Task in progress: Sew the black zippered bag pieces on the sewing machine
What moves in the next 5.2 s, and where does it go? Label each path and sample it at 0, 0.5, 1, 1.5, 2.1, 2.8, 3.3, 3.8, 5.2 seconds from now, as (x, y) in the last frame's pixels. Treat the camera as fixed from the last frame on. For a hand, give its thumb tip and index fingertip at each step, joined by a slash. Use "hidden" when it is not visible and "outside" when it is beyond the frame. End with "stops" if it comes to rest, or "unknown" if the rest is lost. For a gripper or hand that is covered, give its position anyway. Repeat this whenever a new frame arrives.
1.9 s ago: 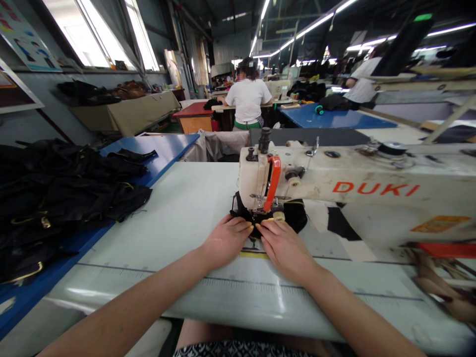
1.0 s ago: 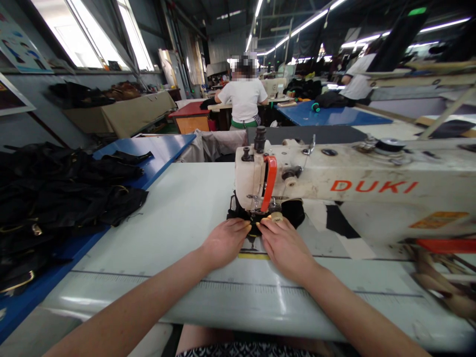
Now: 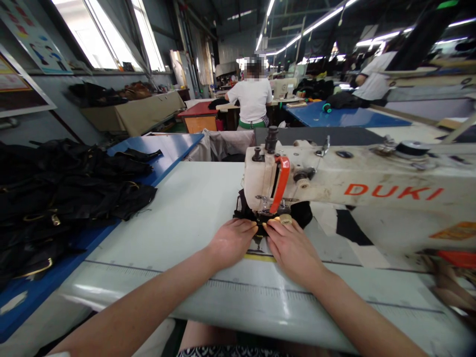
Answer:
black zippered bag piece: (263, 216) (263, 216) (262, 216) (262, 215) (262, 215) (216, 187) (192, 190) (85, 282) outside
left hand: (252, 236)/(260, 230) (253, 236)/(259, 229) (253, 236)/(259, 229) (253, 235)/(260, 228) (254, 235)/(259, 227) (234, 206)/(233, 209) (200, 194)/(196, 197) (80, 212)/(111, 206) outside/(181, 328)
right hand: (269, 237)/(262, 228) (267, 237)/(262, 228) (267, 237)/(262, 226) (267, 237)/(262, 225) (268, 237)/(262, 225) (276, 241)/(268, 230) (231, 235)/(232, 210) (199, 242)/(211, 210) (236, 308)/(237, 311)

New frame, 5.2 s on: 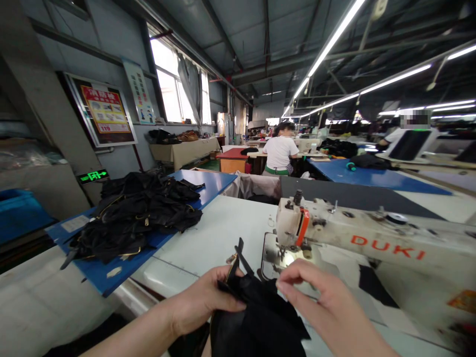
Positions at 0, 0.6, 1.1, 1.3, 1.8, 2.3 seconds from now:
black zippered bag piece: (257, 317) (252, 331) (237, 341) (236, 339) (253, 347) (260, 353)
left hand: (247, 313)/(248, 289) (241, 347)/(242, 318) outside/(228, 355) outside/(220, 354) outside/(210, 350) (241, 343)/(244, 328)
right hand: (280, 280)/(279, 286) (271, 317)/(275, 322) (276, 354)/(264, 348) (275, 328)/(269, 338) (285, 314)/(282, 330) unknown

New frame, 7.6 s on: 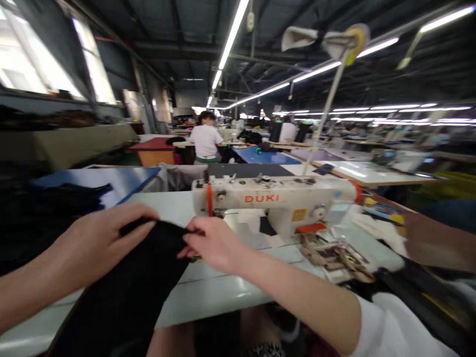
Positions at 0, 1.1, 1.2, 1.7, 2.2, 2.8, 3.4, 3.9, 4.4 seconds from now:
black zippered bag piece: (126, 293) (149, 245) (151, 244) (148, 243) outside (152, 296) (144, 287) (159, 276) (156, 280)
right hand: (186, 239)/(184, 245) (187, 247)/(183, 252) (191, 247)/(186, 251) (183, 255)/(180, 257) (92, 304)/(108, 318) (188, 271)/(189, 268) (165, 281)/(155, 275) (187, 282)/(181, 290) (198, 257)/(196, 260)

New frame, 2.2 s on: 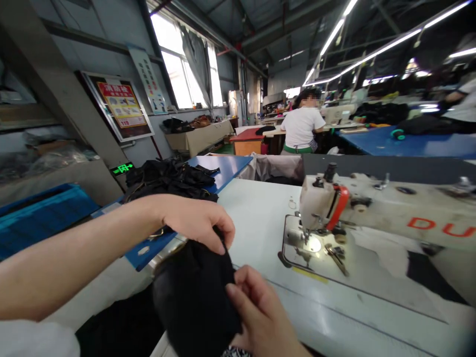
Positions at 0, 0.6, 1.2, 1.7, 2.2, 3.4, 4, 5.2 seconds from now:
black zippered bag piece: (197, 296) (251, 280) (249, 270) (258, 265) (255, 267) (263, 258) (267, 248) (265, 238)
left hand: (222, 251)/(226, 256) (289, 256)/(290, 255) (293, 246)/(294, 246) (299, 257)/(299, 256) (297, 255)/(300, 255) (296, 241)/(297, 238) (302, 233)/(304, 227) (302, 264)/(307, 262)
right hand: (230, 280)/(235, 293) (288, 278)/(289, 275) (266, 276)/(258, 264) (288, 291)/(281, 295) (300, 269)/(296, 269) (308, 264)/(303, 265) (314, 258)/(309, 255) (316, 263)/(307, 258)

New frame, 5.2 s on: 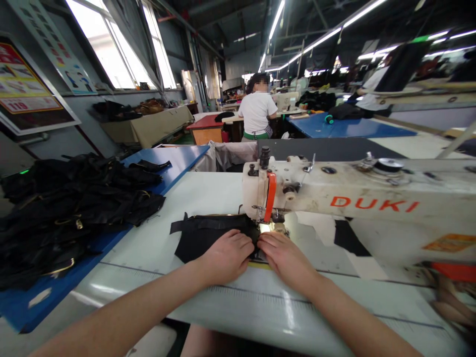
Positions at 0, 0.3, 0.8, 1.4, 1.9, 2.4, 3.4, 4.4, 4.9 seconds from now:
black zippered bag piece: (212, 238) (211, 238) (217, 245) stops
left hand: (250, 258)/(254, 255) (251, 259)/(253, 256) (227, 227)/(229, 224) (239, 212)/(240, 209) (244, 223)/(245, 223) (243, 231)/(247, 232) (254, 239)/(249, 241) (259, 239)/(253, 242) (256, 241)/(253, 244)
right hand: (263, 252)/(255, 249) (263, 254)/(255, 253) (266, 258)/(256, 258) (265, 258)/(256, 258) (265, 258)/(257, 259) (265, 258)/(254, 255) (265, 263)/(254, 257) (266, 271)/(251, 262) (267, 274)/(251, 263)

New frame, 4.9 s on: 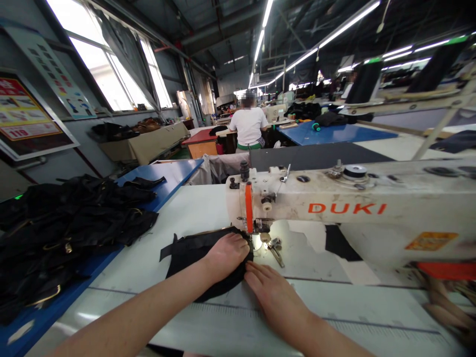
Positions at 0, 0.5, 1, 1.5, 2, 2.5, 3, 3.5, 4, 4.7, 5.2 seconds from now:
black zippered bag piece: (206, 263) (204, 260) (203, 260) (204, 257) (205, 255) (204, 253) (204, 253) (205, 249) (206, 245) (181, 279) (189, 296)
left hand: (247, 252)/(245, 256) (248, 263)/(250, 259) (250, 266)/(250, 253) (249, 265)/(250, 251) (248, 263)/(251, 249) (245, 263)/(249, 253) (246, 263)/(250, 255) (246, 259)/(250, 251) (246, 252)/(250, 245) (220, 317)/(229, 299) (149, 284)/(154, 287)
right hand: (258, 287)/(243, 277) (262, 290)/(247, 290) (257, 255)/(251, 254) (258, 255)/(251, 252) (258, 255)/(251, 251) (255, 268)/(250, 267) (259, 259)/(249, 254) (260, 258)/(252, 256) (259, 258)/(252, 256) (247, 282)/(234, 278) (238, 300)/(228, 302)

